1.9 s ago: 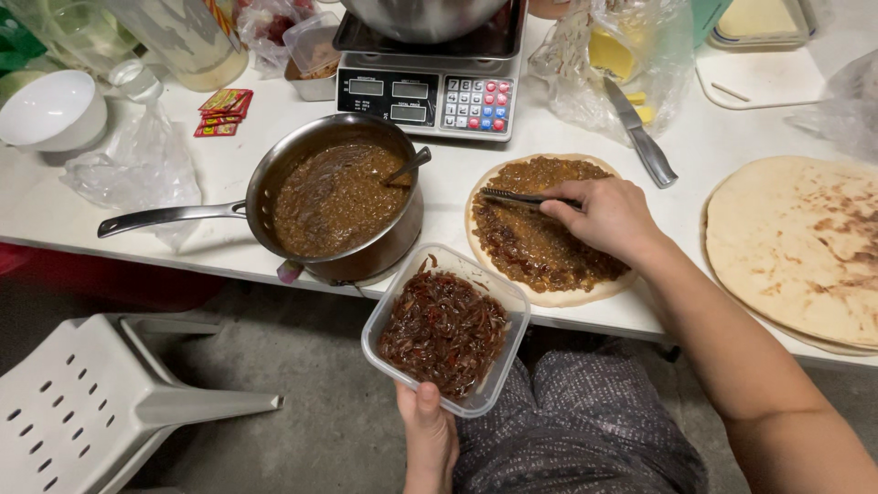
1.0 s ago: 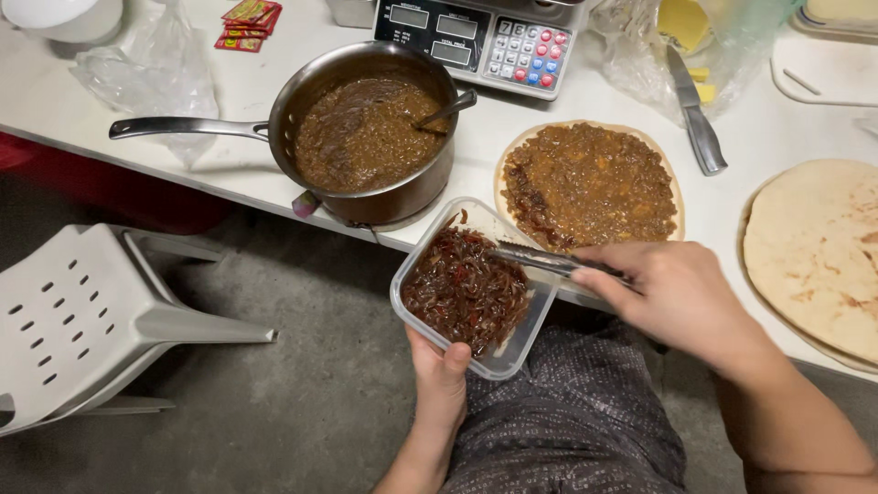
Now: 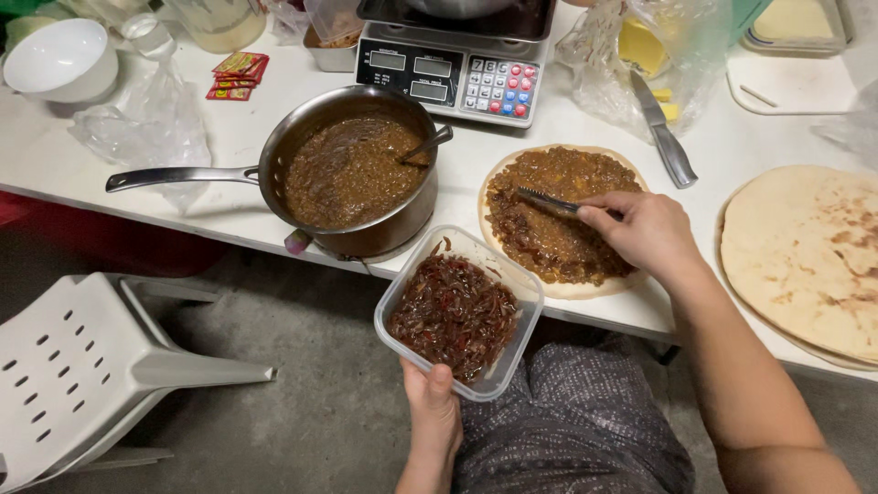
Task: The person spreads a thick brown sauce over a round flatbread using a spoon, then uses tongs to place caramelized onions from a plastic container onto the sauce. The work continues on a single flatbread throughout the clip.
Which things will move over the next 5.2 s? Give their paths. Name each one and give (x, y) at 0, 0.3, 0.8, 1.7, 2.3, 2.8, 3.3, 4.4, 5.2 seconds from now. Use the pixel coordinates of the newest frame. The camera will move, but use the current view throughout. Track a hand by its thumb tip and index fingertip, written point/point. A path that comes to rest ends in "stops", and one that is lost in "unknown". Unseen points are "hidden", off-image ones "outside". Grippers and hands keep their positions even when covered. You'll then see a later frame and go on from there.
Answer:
metal tongs: (565, 207) (572, 196) (566, 203) (570, 278) (566, 268) (564, 172) (566, 171) (558, 180) (564, 184)
right hand: (583, 213)/(588, 206) (587, 211)/(594, 202) (581, 215)/(585, 205) (588, 291)/(585, 268) (593, 281)/(591, 260) (582, 182)/(590, 173) (583, 179)/(588, 170) (570, 191)/(577, 181) (576, 196)/(582, 185)

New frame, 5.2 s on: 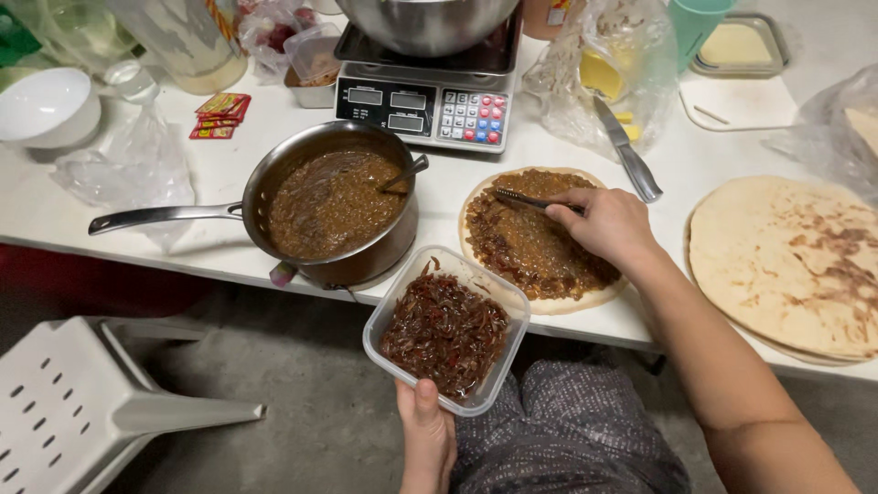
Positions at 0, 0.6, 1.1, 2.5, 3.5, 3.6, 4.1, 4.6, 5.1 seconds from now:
clear plastic container of caramelized onions: (446, 329) (449, 335) (460, 334) (457, 325) (452, 323) (452, 325) (463, 323) (470, 332) (470, 333)
metal tongs: (538, 203) (535, 204) (557, 256) (545, 186) (550, 191) (553, 188) (581, 206) (572, 314) (583, 312)
left hand: (426, 379)/(412, 338) (431, 385)/(416, 340) (448, 389)/(419, 339) (434, 371)/(424, 335) (425, 367)/(429, 338) (426, 367)/(430, 339) (446, 374)/(429, 333) (472, 393)/(430, 336) (470, 395)/(430, 336)
right hand: (550, 214)/(555, 203) (548, 213)/(553, 204) (583, 269)/(574, 247) (561, 193)/(565, 188) (565, 199)/(567, 188) (565, 198)/(568, 188) (603, 221)/(598, 203) (605, 330)/(591, 301) (620, 322)/(602, 300)

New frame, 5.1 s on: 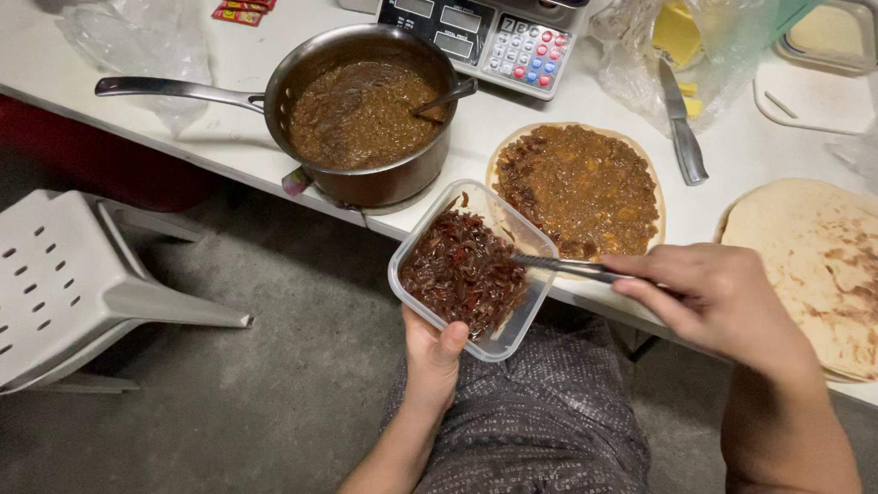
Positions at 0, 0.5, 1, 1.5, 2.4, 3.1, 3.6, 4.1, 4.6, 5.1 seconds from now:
clear plastic container of caramelized onions: (472, 270) (459, 271) (452, 272) (445, 272) (440, 271) (439, 270) (439, 270) (439, 271) (444, 271) (475, 272)
metal tongs: (590, 270) (656, 249) (683, 278) (664, 282) (652, 281) (663, 285) (677, 283) (665, 285) (657, 280) (608, 299)
left hand: (461, 326)/(430, 267) (443, 325)/(423, 274) (434, 326)/(421, 280) (427, 326)/(420, 289) (424, 322)/(415, 287) (419, 319)/(418, 290) (419, 320)/(416, 289) (421, 320)/(416, 289) (424, 325)/(423, 286) (467, 333)/(437, 272)
right hand: (625, 287)/(612, 262) (684, 270)/(680, 250) (709, 300)/(706, 281) (681, 303)/(685, 287) (668, 303)/(674, 287) (673, 303)/(681, 289) (685, 302)/(692, 290) (681, 305)/(689, 291) (671, 301)/(677, 286) (631, 321)/(633, 294)

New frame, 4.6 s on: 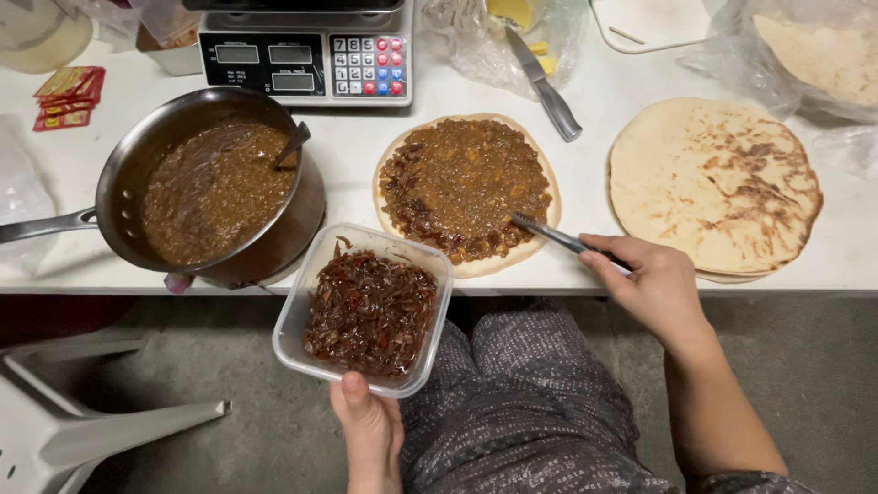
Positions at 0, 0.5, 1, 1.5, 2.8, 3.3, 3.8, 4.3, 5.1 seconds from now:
clear plastic container of caramelized onions: (362, 310) (383, 305) (385, 304) (377, 307) stops
metal tongs: (568, 242) (520, 285) (490, 279) (597, 210) (599, 224) (604, 223) (609, 218) (595, 218) (590, 232)
left hand: (351, 379)/(352, 330) (386, 378)/(353, 316) (391, 378)/(351, 317) (378, 378)/(353, 322) (370, 381)/(349, 327) stops
right hand: (585, 258)/(588, 241) (546, 300)/(541, 271) (514, 284)/(508, 265) (619, 224)/(619, 208) (616, 240)/(628, 220) (627, 244)/(635, 220) (626, 238)/(633, 218) (611, 237)/(616, 222) (612, 247)/(617, 232)

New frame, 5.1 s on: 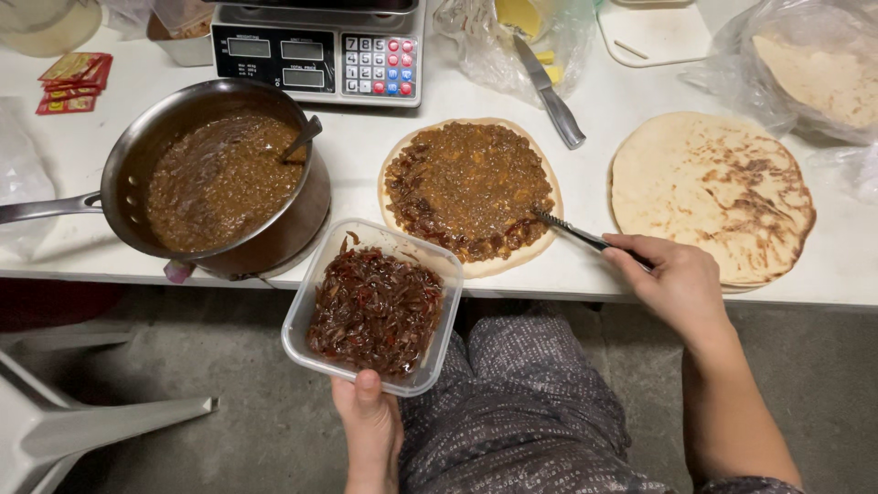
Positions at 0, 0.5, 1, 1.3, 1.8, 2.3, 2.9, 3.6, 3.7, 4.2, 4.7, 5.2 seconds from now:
clear plastic container of caramelized onions: (372, 307) (384, 304) (395, 303) (391, 303) (384, 307) (382, 307) (389, 306) (390, 304) (388, 304) (393, 303) (386, 306) (383, 308)
metal tongs: (590, 239) (582, 248) (471, 274) (522, 256) (597, 211) (597, 209) (592, 218) (504, 275) (521, 262) (475, 291) (577, 211) (584, 199)
left hand: (368, 377)/(347, 318) (388, 375)/(351, 316) (408, 380)/(356, 317) (401, 377)/(353, 317) (393, 380)/(350, 321) (390, 378)/(350, 321) (398, 377)/(354, 319) (398, 377)/(348, 315) (396, 377)/(349, 315) (401, 377)/(354, 315) (395, 374)/(350, 317) (392, 380)/(352, 324)
right hand: (611, 254)/(616, 240) (602, 266)/(597, 241) (493, 286)/(493, 265) (557, 263)/(546, 243) (613, 222)/(619, 211) (609, 224)/(617, 212) (610, 237)/(608, 217) (532, 283)/(521, 263) (556, 270)/(544, 247) (503, 298)/(496, 276) (608, 226)/(599, 208) (605, 209)/(605, 203)

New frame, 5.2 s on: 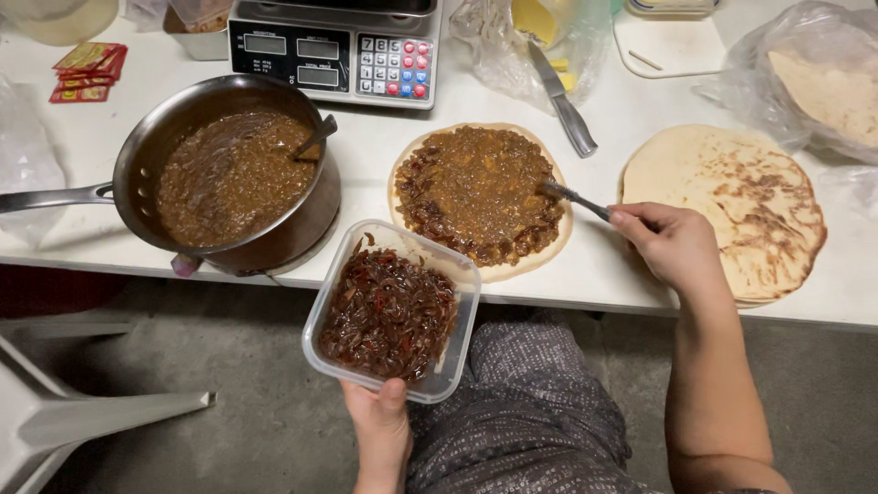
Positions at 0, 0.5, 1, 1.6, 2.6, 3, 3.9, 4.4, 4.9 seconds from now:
metal tongs: (595, 209) (608, 204) (592, 210) (586, 215) (493, 297) (541, 261) (603, 188) (595, 189) (596, 190)
right hand: (616, 220)/(616, 213) (620, 218)/(623, 211) (610, 222)/(619, 215) (604, 224)/(611, 217) (516, 310)/(517, 288) (575, 269)/(565, 248) (616, 197)/(629, 193) (606, 199)/(616, 194) (609, 199)/(617, 194)

